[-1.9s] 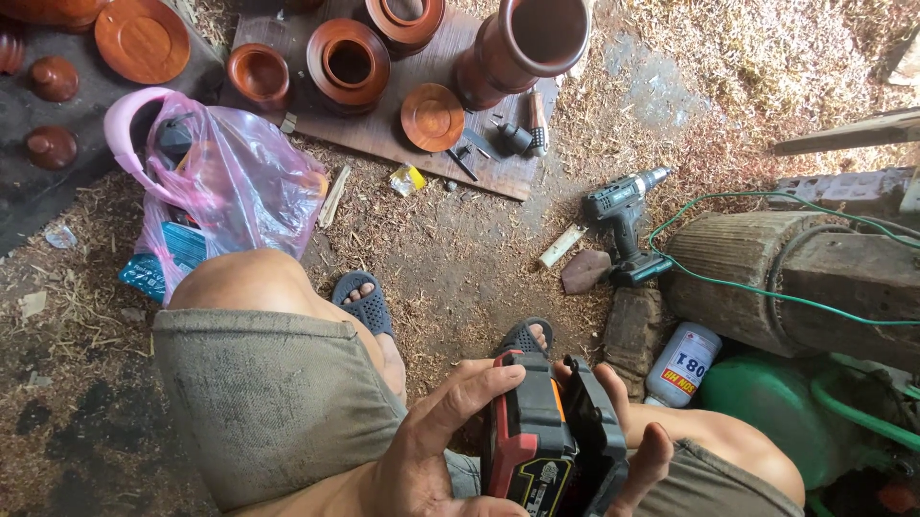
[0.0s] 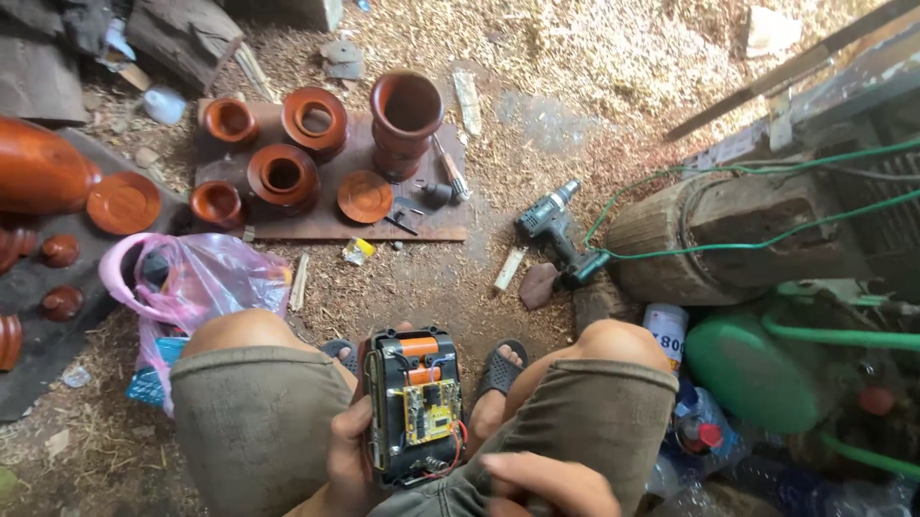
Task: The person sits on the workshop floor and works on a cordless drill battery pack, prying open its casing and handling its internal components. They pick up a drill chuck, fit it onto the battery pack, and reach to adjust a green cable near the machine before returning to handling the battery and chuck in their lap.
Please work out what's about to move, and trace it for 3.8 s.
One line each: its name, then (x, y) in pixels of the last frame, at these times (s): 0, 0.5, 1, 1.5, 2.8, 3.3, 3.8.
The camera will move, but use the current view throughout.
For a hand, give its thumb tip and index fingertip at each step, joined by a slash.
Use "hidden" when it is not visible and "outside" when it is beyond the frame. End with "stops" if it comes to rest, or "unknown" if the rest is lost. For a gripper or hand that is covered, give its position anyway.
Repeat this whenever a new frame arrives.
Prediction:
black and red drill battery pack: (415, 406) (404, 425) (398, 427) (405, 425) (445, 377) (447, 350) (451, 385)
left hand: (363, 397)/(404, 332) (346, 421)/(393, 344) (340, 428)/(386, 345) (349, 407)/(413, 355) (404, 456)/(403, 349) unknown
right hand: (495, 503)/(502, 452) (448, 496)/(464, 485) (441, 491)/(472, 476) (438, 486)/(444, 428) (446, 456)/(469, 361) (526, 369)/(535, 313) (452, 449)/(473, 371)

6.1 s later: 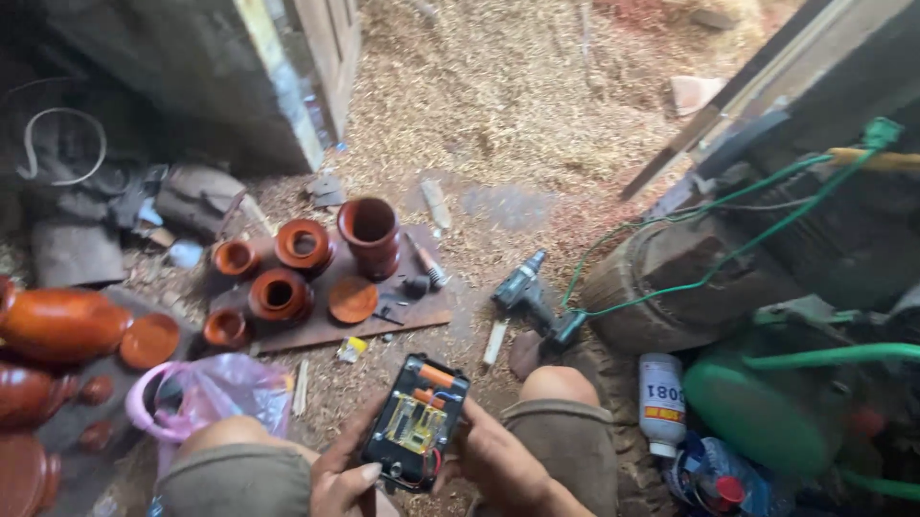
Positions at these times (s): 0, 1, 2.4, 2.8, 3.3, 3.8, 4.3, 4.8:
black and red drill battery pack: (415, 421) (470, 378) (508, 384) (479, 418) (451, 429) (431, 431) (427, 428) (436, 431)
black battery casing cover: hidden hidden hidden (329, 499) (349, 445) (356, 448) (366, 440) (390, 436)
left hand: (376, 476)/(387, 402) outside outside/(418, 502) (291, 476)/(378, 472) (321, 464)/(346, 400) (336, 475)/(347, 405) (353, 468)/(354, 404) (387, 475)/(368, 403)
right hand: (477, 442)/(431, 387) (504, 403)/(477, 345) (536, 423)/(511, 360) (510, 454)/(462, 376) (463, 470)/(462, 380) (425, 484)/(448, 376) (417, 492)/(447, 380) (420, 502)/(452, 381)

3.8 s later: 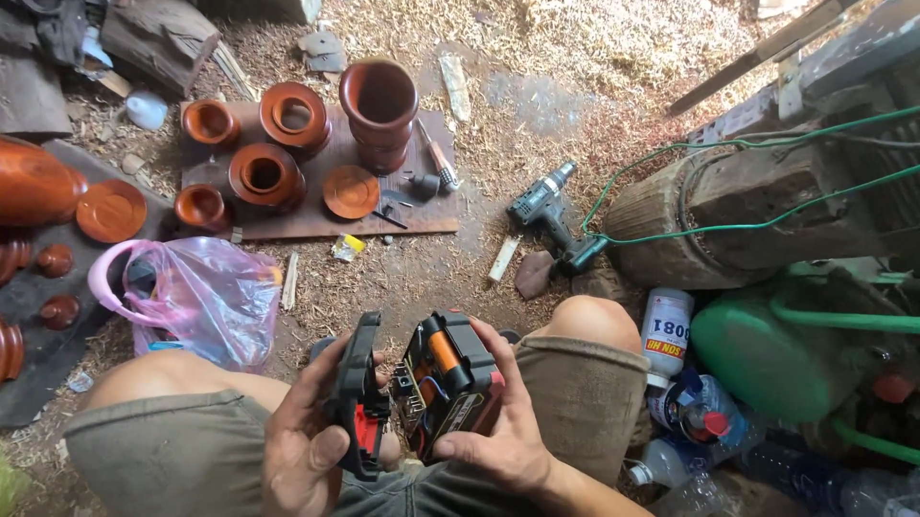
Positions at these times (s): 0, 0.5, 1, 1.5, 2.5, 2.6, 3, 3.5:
black and red drill battery pack: (448, 385) (444, 382) (453, 385) (447, 385) (435, 373) (435, 373) (443, 367) (450, 407)
black battery casing cover: (358, 396) (369, 385) (398, 385) (393, 388) (392, 370) (392, 371) (410, 378) hidden
left hand: (336, 434)/(346, 339) (357, 424)/(353, 338) (397, 434)/(372, 341) (409, 441)/(381, 348) (404, 403)/(379, 332) (406, 404)/(378, 333) (441, 413)/(383, 341) (447, 459)/(408, 345)
right hand: (442, 450)/(469, 320) (432, 457)/(469, 325) (433, 465)/(474, 327) (429, 461)/(469, 325) (415, 435)/(460, 318) (415, 435)/(459, 319) (453, 431)/(461, 341) (466, 444)/(487, 368)

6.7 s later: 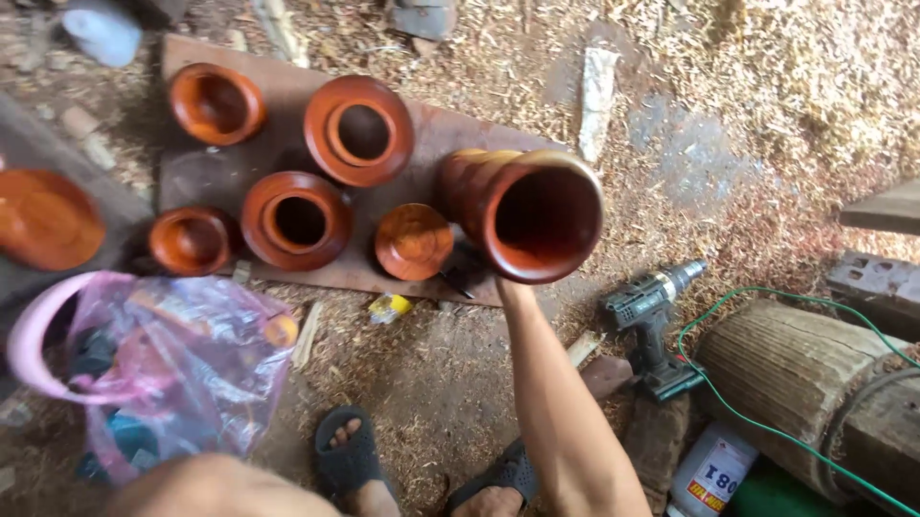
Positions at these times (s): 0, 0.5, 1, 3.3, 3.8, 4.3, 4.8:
right hand: (525, 249)/(539, 233) (521, 427)/(522, 444) outside unknown

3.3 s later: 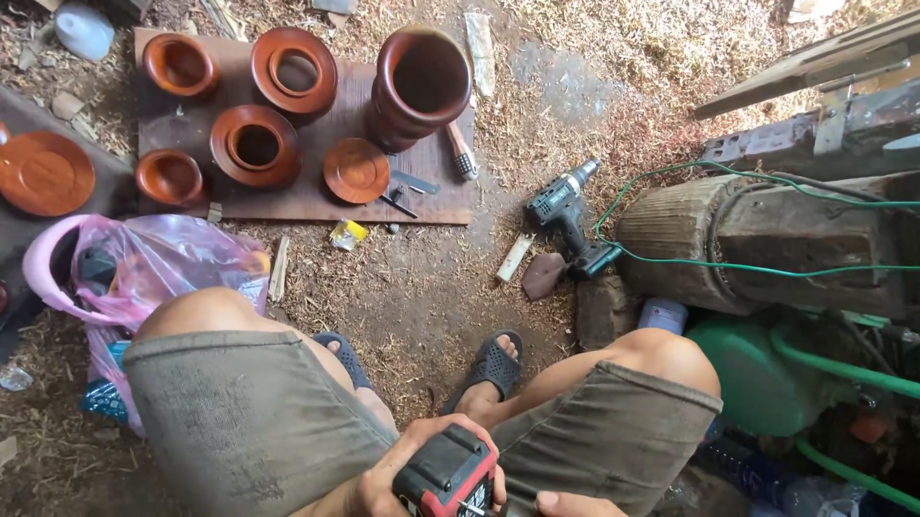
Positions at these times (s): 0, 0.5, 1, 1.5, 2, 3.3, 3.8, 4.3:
black and red drill battery pack: (448, 475) (451, 482) (460, 481) (461, 483) (471, 483) (504, 490) stops
dark metal drill chuck: hidden hidden outside outside outside outside (585, 512) outside
left hand: (390, 513)/(489, 443) outside/(490, 463) outside/(498, 457) outside/(494, 458) outside/(499, 453) outside/(530, 461) (502, 516)/(522, 458) outside/(521, 459)

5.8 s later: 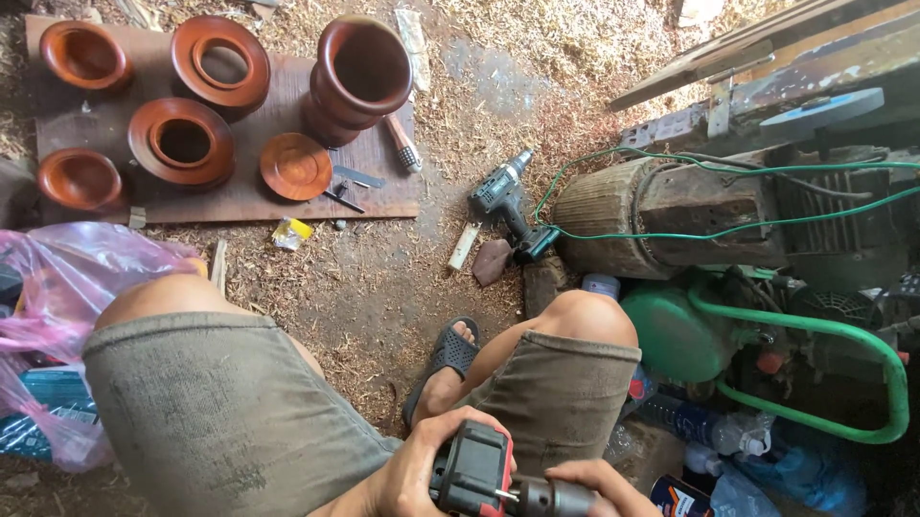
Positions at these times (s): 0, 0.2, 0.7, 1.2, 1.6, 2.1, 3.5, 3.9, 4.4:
dark metal drill chuck: (549, 498) (542, 503) (535, 513) outside (520, 503) (530, 510) outside outside (521, 501)
left hand: outside/(506, 442) outside/(502, 442) outside/(502, 450) outside/(494, 447) outside/(497, 444) outside/(489, 446) outside/(487, 456) outside/(485, 451) outside/(487, 436)
right hand: (583, 496)/(560, 473) (563, 505)/(552, 465) outside/(531, 468) (534, 499)/(519, 507) (551, 496)/(538, 460) (530, 507)/(508, 455) outside/(516, 504) outside/(518, 508) (517, 508)/(519, 452)

